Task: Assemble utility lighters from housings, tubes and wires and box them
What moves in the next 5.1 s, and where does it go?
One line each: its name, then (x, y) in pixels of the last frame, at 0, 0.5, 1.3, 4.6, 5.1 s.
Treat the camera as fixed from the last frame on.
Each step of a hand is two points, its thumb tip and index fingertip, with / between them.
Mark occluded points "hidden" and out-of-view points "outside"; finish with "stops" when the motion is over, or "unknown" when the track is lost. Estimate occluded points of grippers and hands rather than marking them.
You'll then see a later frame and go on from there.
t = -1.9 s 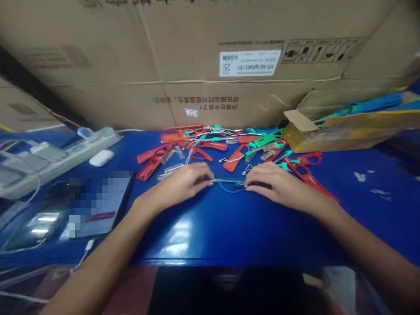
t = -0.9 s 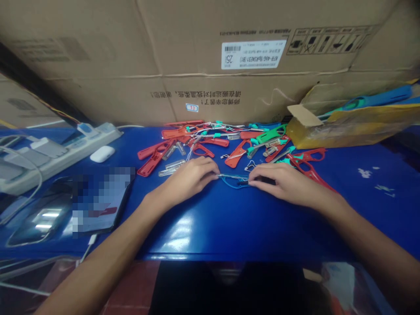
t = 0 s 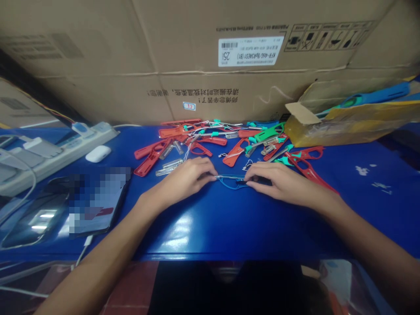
right hand: (249, 183)/(246, 185) (247, 184)/(247, 186) (264, 205)/(248, 192) unknown

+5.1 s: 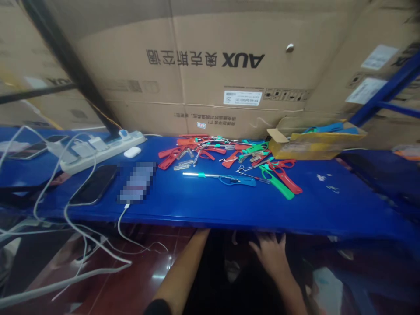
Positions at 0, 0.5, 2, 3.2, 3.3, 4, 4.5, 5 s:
blue lighter housing with metal tube: (226, 179) (226, 179) (226, 179) (219, 185) (219, 185) (222, 193) (224, 191) (221, 188)
green plastic trigger: hidden hidden (251, 187) (225, 193) (229, 196) (218, 189) (225, 192) (228, 194)
right hand: (254, 241)/(254, 235) (286, 240)/(286, 246) (249, 194)/(246, 183) (245, 193)/(237, 185) (245, 193)/(237, 185) (248, 200)/(244, 192) (237, 192)/(234, 196) (234, 186)/(232, 189)

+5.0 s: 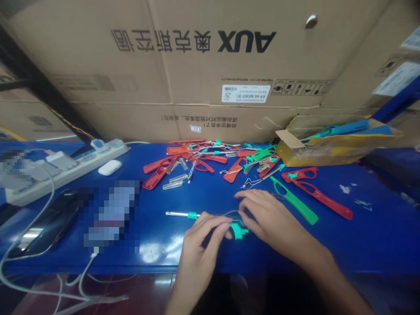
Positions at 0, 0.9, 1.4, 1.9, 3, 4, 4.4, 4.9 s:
green plastic trigger: (238, 231) (216, 214) (229, 219) (230, 222) (235, 220) (233, 219) (236, 220) (237, 218)
left hand: (226, 224)/(235, 223) (208, 217)/(214, 211) (217, 219)/(223, 215) (223, 221)/(222, 223) (233, 216)/(228, 216) (228, 215)/(226, 216) (231, 217)/(227, 216) (233, 215)/(230, 216)
right hand: (243, 211)/(241, 216) (250, 231)/(245, 227) (253, 229)/(242, 225) (254, 230)/(242, 228) (253, 228)/(241, 229) (253, 230)/(235, 221) (251, 229)/(242, 226) (252, 227)/(240, 218)

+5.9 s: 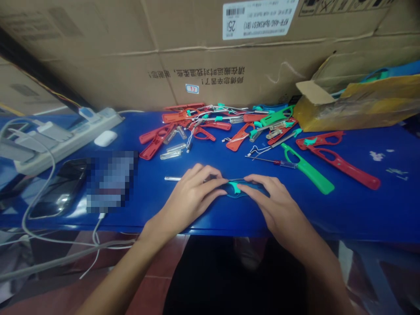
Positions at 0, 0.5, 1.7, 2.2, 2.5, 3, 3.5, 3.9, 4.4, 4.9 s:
left hand: (225, 193)/(230, 182) (227, 193)/(231, 185) (216, 190)/(219, 190) (221, 183)/(220, 182) (223, 182)/(223, 181) (225, 181)/(222, 181) (228, 181)/(227, 181) (227, 182)/(227, 181) (227, 183)/(228, 181) (230, 182)/(229, 179)
right hand: (258, 198)/(236, 186) (243, 202)/(234, 188) (249, 198)/(233, 189) stops

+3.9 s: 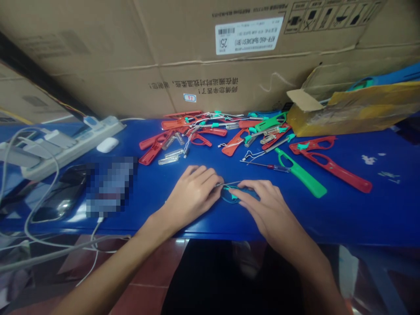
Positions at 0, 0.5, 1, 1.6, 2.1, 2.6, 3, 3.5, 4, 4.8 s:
left hand: (222, 186)/(221, 186) (221, 187)/(223, 185) (224, 186)/(224, 183) (226, 185)/(226, 184) (225, 187)/(224, 184) (217, 197)/(224, 175) (210, 192)/(215, 189) (210, 191)/(212, 190) (208, 197)/(211, 194) (209, 196)/(212, 195)
right hand: (245, 201)/(229, 192) (244, 200)/(230, 192) (242, 201)/(234, 196) (243, 200)/(232, 193) (244, 202)/(232, 194) (249, 200)/(232, 194) (250, 200)/(233, 195) (248, 201)/(233, 194) (243, 203)/(237, 181) (243, 204)/(235, 194)

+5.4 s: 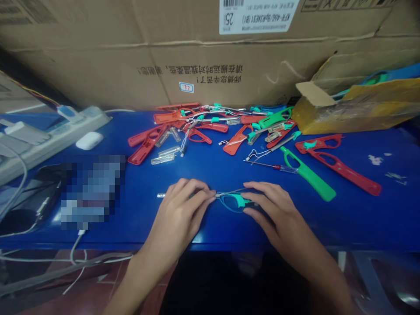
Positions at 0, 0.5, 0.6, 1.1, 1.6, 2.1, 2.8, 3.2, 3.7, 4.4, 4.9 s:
clear plastic fuel tank: (163, 159) (163, 159) (163, 159) (163, 159) (163, 159) (163, 159) (163, 159) (163, 159) (159, 165) (195, 173) (219, 193)
left hand: (212, 200)/(216, 199) (212, 202)/(221, 193) (212, 204)/(222, 197) (213, 203)/(222, 202) (213, 202)/(218, 196) (211, 198)/(215, 193) (212, 200)/(215, 191) (166, 167)/(165, 154) (153, 167)/(155, 169) (201, 187)/(195, 173) (220, 203)/(217, 191)
right hand: (248, 209)/(238, 198) (249, 211)/(239, 198) (249, 211)/(239, 200) (248, 211)/(239, 194) (245, 194)/(235, 186) (239, 186)/(238, 193) (236, 190)/(228, 190) (286, 214)/(280, 195) outside/(416, 164) (376, 164)/(369, 163) (371, 158)/(371, 165)

